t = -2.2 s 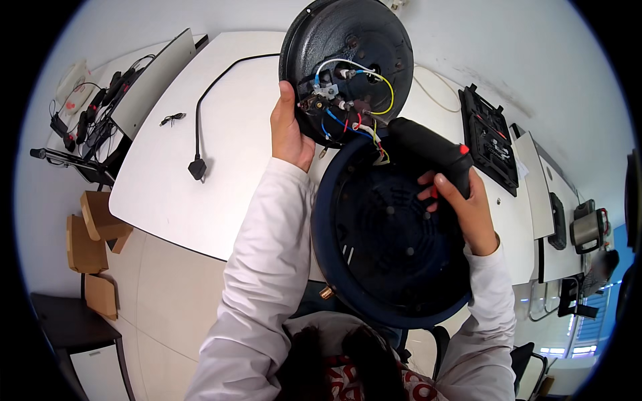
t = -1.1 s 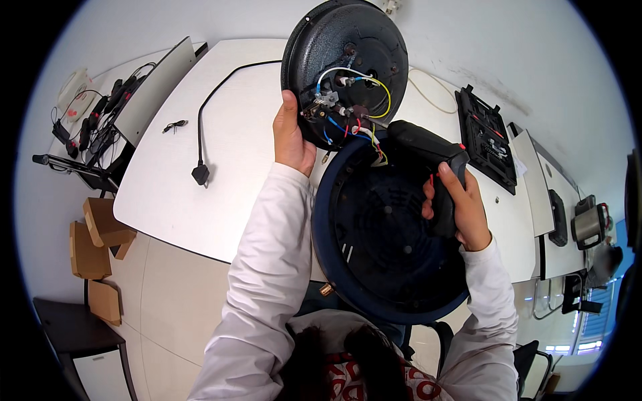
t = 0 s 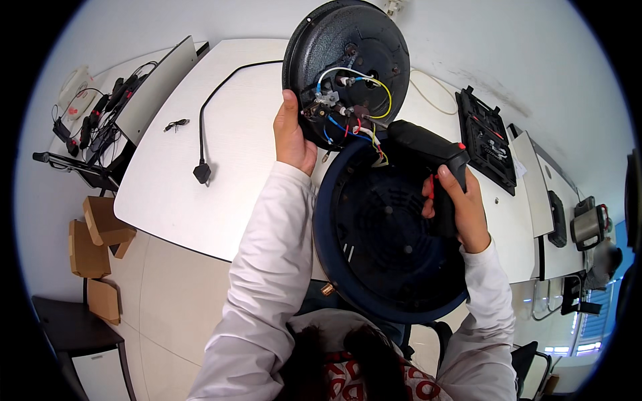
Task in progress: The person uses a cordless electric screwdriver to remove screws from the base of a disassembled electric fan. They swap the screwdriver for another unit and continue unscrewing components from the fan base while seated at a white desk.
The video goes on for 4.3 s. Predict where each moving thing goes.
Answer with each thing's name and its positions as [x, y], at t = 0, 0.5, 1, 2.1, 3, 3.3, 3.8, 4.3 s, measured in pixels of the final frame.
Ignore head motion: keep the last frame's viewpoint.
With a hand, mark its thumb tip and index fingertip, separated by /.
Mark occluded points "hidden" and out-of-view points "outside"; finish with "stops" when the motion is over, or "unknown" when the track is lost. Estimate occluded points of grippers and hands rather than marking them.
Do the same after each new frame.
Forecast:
black and red cordless screwdriver: [437, 154] [437, 154] [437, 155] [434, 161] [430, 164] [428, 165] [441, 159] [427, 165]
right hand: [444, 165]/[433, 167] [441, 165]/[434, 170] [440, 167]/[433, 169] [450, 161]/[428, 173] [450, 162]/[419, 172] [451, 161]/[418, 169] [464, 162]/[434, 163] [426, 191]/[427, 169]

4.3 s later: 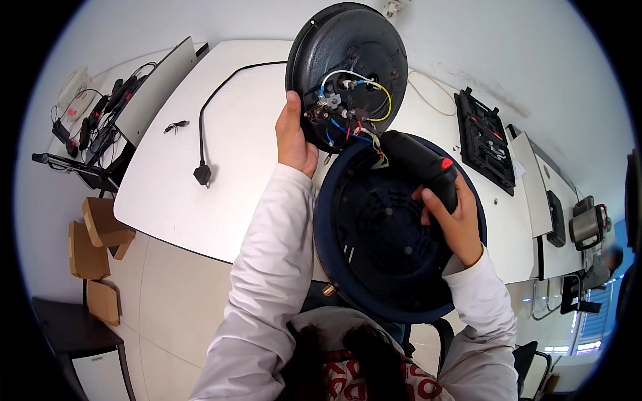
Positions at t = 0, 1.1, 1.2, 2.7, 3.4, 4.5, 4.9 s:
black and red cordless screwdriver: [427, 165] [429, 161] [429, 162] [436, 157] stops
right hand: [426, 192]/[427, 170] [425, 187]/[429, 167] [425, 187]/[429, 167] [436, 175]/[433, 168] [431, 183]/[442, 154] [434, 182]/[445, 145] [437, 182]/[445, 141]

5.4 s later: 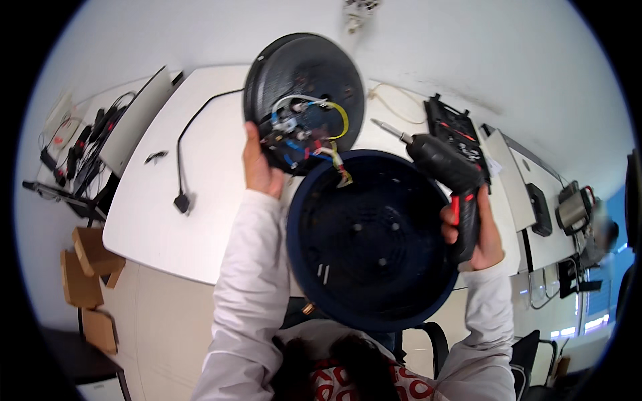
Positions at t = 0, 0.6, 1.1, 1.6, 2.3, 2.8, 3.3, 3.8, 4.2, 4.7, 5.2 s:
round black metal plate with wires: [304, 103] [302, 102] [303, 102] [303, 103] [303, 103] [302, 103] [301, 103] [302, 102] [304, 102] [297, 108] [291, 114]
black and red cordless screwdriver: [453, 170] [465, 199] [421, 168] [392, 162] [394, 161] [395, 161] [393, 159] [394, 157] [396, 157] [491, 190] [478, 227]
long silver screwdriver bit: [386, 127] [397, 156] [349, 143] [327, 144] [330, 140] [333, 142] hidden hidden hidden [438, 138] [415, 185]
right hand: [482, 187]/[451, 189] [496, 215]/[463, 204] [432, 191]/[425, 179] [398, 182]/[396, 173] [402, 180]/[399, 170] [404, 181]/[399, 170] [401, 178]/[397, 169] [406, 171]/[402, 178] [409, 170]/[402, 172] [519, 213]/[493, 201] [507, 243]/[478, 231]

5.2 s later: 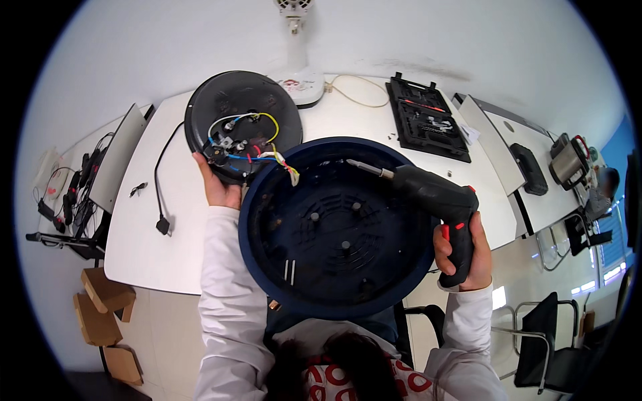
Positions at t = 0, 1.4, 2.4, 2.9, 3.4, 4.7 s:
black and red cordless screwdriver: [443, 197] [418, 209] [416, 216] [417, 223] [435, 213] [428, 233]
long silver screwdriver bit: [364, 166] [333, 210] [336, 222] [329, 221] [322, 219] hidden
left hand: [194, 154]/[216, 139] [206, 162]/[218, 158] [223, 194]/[211, 174] [340, 238]/[338, 227] [310, 223]/[309, 212] [419, 119]/[414, 118]
right hand: [481, 209]/[444, 202] [459, 214]/[426, 212] [451, 220]/[424, 217] [456, 226]/[422, 222] [469, 218]/[434, 217] [452, 251]/[426, 221]

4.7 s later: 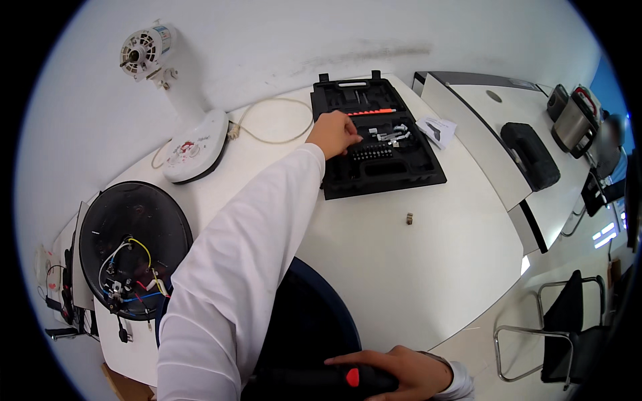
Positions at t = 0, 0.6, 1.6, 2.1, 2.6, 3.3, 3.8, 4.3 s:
black and red cordless screwdriver: [326, 384] [337, 380] [343, 375] [343, 373] [346, 364] [357, 341] [361, 336] [370, 322]
left hand: [357, 138]/[351, 138] [349, 141]/[347, 137] [338, 142]/[337, 137] [343, 134]/[344, 131] [313, 117]/[319, 107] [248, 349]/[254, 336] [246, 345]/[250, 336] [252, 344]/[248, 339]
right hand: outside/[333, 359] outside/[338, 356] outside/[342, 351] [377, 400]/[342, 350] [380, 386]/[351, 340] [406, 364]/[361, 330] [414, 367]/[364, 330] [426, 349]/[371, 322]

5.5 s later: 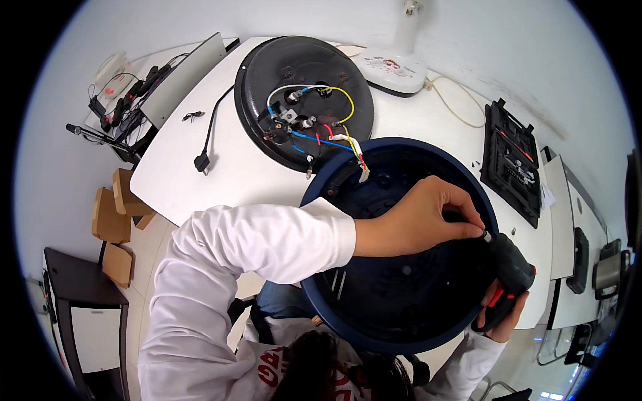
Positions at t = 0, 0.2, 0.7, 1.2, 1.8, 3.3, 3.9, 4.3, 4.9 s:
round black metal plate with wires: [304, 102] [304, 102] [318, 98] [320, 98] [305, 106] [298, 105] stops
black and red cordless screwdriver: [512, 271] [505, 267] [509, 267] [488, 255] [416, 105] [405, 132] [405, 132] [403, 131] [400, 126]
short dark screwdriver bit: [483, 232] [469, 229] hidden hidden hidden hidden hidden hidden hidden
left hand: [476, 235]/[478, 228] [462, 232]/[473, 207] [268, 147]/[280, 126] [303, 152]/[319, 138] [290, 160]/[309, 143] [286, 169]/[292, 151] [288, 169]/[295, 150] [286, 171]/[295, 147] [285, 174]/[295, 150]
right hand: [533, 293]/[499, 275] [528, 293]/[495, 278] [525, 285]/[501, 282] [523, 271]/[499, 269] [448, 107]/[426, 124] [435, 136]/[416, 140] [433, 138]/[415, 140] [428, 137]/[414, 142] [425, 128]/[413, 138]

